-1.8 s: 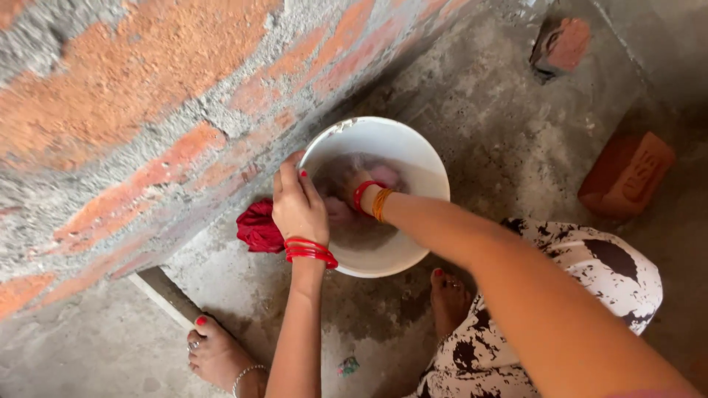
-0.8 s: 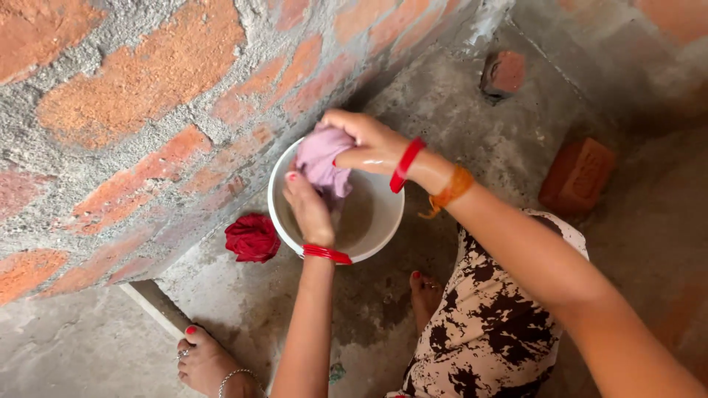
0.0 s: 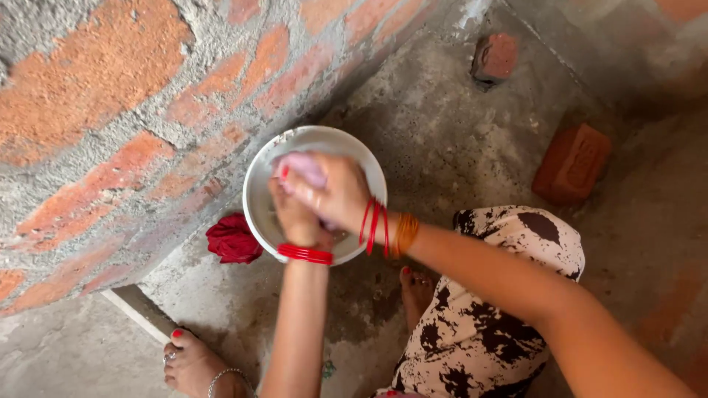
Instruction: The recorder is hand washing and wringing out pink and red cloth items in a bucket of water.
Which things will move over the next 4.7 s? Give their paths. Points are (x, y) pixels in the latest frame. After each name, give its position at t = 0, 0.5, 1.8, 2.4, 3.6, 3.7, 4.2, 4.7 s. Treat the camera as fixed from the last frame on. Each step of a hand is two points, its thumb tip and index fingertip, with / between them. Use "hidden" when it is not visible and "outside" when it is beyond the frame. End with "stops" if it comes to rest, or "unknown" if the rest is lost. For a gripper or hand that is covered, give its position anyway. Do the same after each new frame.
pink cloth: (308, 175) (312, 168) (273, 188) (280, 176) (318, 184) (321, 187) (315, 181) (330, 190)
left hand: (284, 173)/(296, 159) (292, 173)/(294, 158) (281, 172)/(274, 167) (276, 168)/(273, 161) (295, 162)/(283, 150) (292, 161)/(282, 149) (290, 174)/(260, 147) (272, 194)/(266, 146)
right hand: (288, 190)/(288, 168) (290, 164)/(293, 150) (281, 208)/(289, 208) (282, 196)/(287, 192) (292, 148)/(295, 144) (296, 141)/(297, 143) (306, 147)/(309, 145) (320, 213)/(298, 187)

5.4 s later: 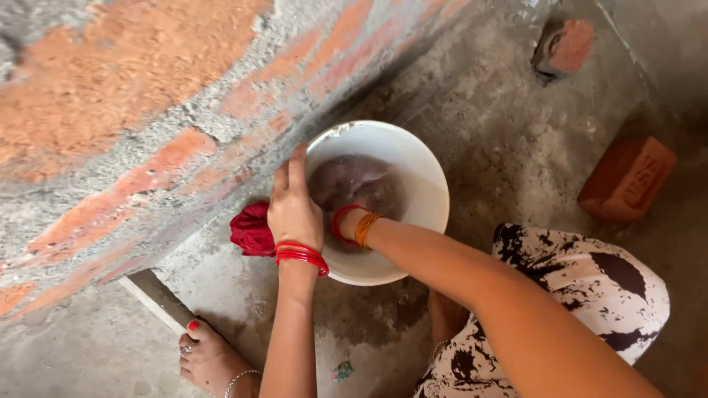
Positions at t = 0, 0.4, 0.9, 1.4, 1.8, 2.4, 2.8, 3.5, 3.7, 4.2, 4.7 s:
pink cloth: (354, 193) (352, 212) (346, 200) (333, 185) (363, 216) (338, 204) (355, 208) (313, 196) (367, 208) (372, 180) (396, 145)
left hand: (296, 192)/(298, 143) (305, 191)/(299, 143) (320, 176)/(313, 143) (290, 144)/(299, 136) (311, 186)/(348, 174) (309, 174)/(332, 154) (339, 187)/(345, 167) (294, 194)/(314, 199) (342, 171)/(354, 155) (345, 159)/(359, 149) (350, 127)/(382, 121)
right hand: (334, 219)/(334, 208) (343, 181)/(333, 166) (357, 190)/(343, 176) (363, 197)/(344, 160) (328, 155)/(346, 159) (340, 164)/(348, 182) (331, 153)/(348, 173) (321, 238)/(333, 229) (344, 144)/(357, 156) (362, 127)/(360, 133) (392, 90)/(400, 107)

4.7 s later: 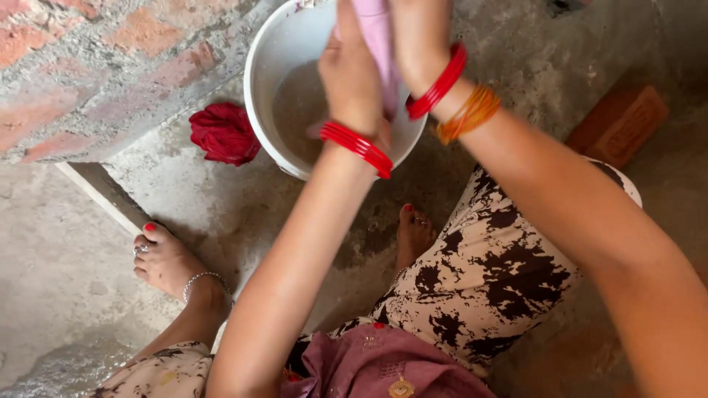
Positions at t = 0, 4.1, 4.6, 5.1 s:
pink cloth: (378, 44) (367, 35) (412, 35) (392, 36)
left hand: (327, 5)/(364, 7) outside outside outside/(391, 0)

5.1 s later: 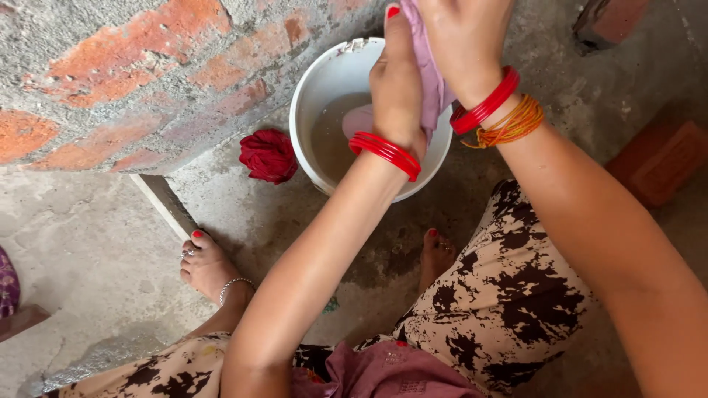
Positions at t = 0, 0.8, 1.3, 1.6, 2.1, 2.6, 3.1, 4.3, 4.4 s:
pink cloth: (429, 69) (407, 49) (408, 43) (384, 60) (377, 52) (377, 46) (375, 55) (436, 78) (421, 72)
left hand: (390, 16)/(431, 38) (371, 30)/(404, 18) (373, 32)/(411, 29) (349, 33)/(392, 33) (338, 14)/(392, 19) (344, 24)/(382, 31) (340, 14)/(387, 34) (400, 37)/(447, 38) (384, 29)/(438, 50)
right hand: outside/(439, 1) (378, 34)/(397, 37) (381, 21)/(385, 18) (357, 69)/(374, 71) (355, 83)/(379, 82) (353, 77)/(372, 76) (350, 85)/(371, 85) (401, 17)/(402, 22) (404, 9)/(409, 25)

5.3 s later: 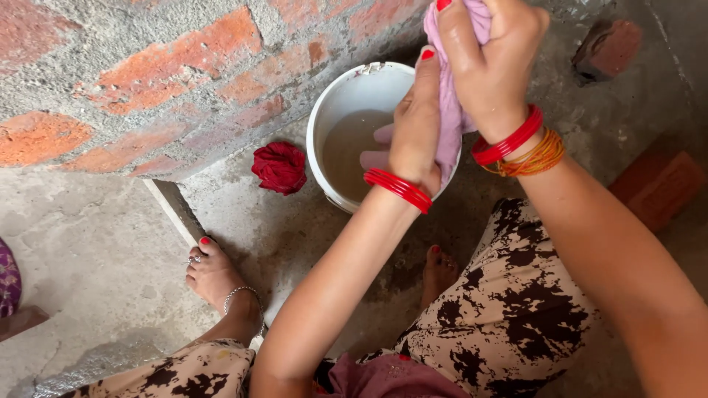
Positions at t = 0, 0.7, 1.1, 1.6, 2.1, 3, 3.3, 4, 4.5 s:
pink cloth: (450, 94) (388, 84) (408, 74) (404, 87) (428, 77) (399, 58) (422, 67) (391, 74) (413, 87)
left hand: (424, 55)/(459, 60) (363, 44)/(400, 59) (396, 37)/(417, 45) (364, 32)/(413, 42) (399, 40)/(443, 63) (368, 35)/(405, 44) (383, 37)/(425, 49) (363, 36)/(405, 49) (378, 45)/(425, 53)
right hand: (457, 4)/(453, 10) (366, 110)/(389, 112) (408, 45)/(401, 49) (408, 46)/(400, 32) (437, 12)/(428, 15) (385, 72)/(394, 73) (420, 33)/(420, 36) (369, 94)/(379, 90) (446, 32)/outside

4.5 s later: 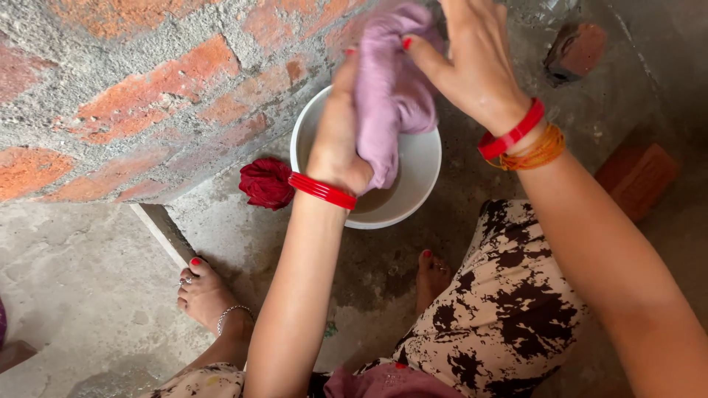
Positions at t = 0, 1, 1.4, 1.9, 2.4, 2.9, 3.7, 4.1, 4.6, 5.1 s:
pink cloth: (389, 94) (372, 148) (363, 163) (378, 178) (391, 68) (393, 106) (358, 88) (418, 136) (405, 126) (387, 128)
left hand: (352, 56)/(399, 61) (355, 141)/(352, 111) (339, 112)/(337, 95) (356, 110)/(359, 99) (387, 95)/(379, 86) (367, 61)/(396, 49) (336, 51)/(353, 71) (390, 82)/(413, 81) (375, 66)/(402, 82) (355, 51)/(393, 53)
right hand: (418, 39)/outside (383, 163)/(366, 88) (347, 129)/(351, 125) (363, 150)/(369, 149) (408, 21)/(385, 14) (374, 31)/(396, 52) (361, 78)/(377, 80) (395, 25)/(406, 53) (391, 2)/(406, 30) (378, 32)/(399, 59)

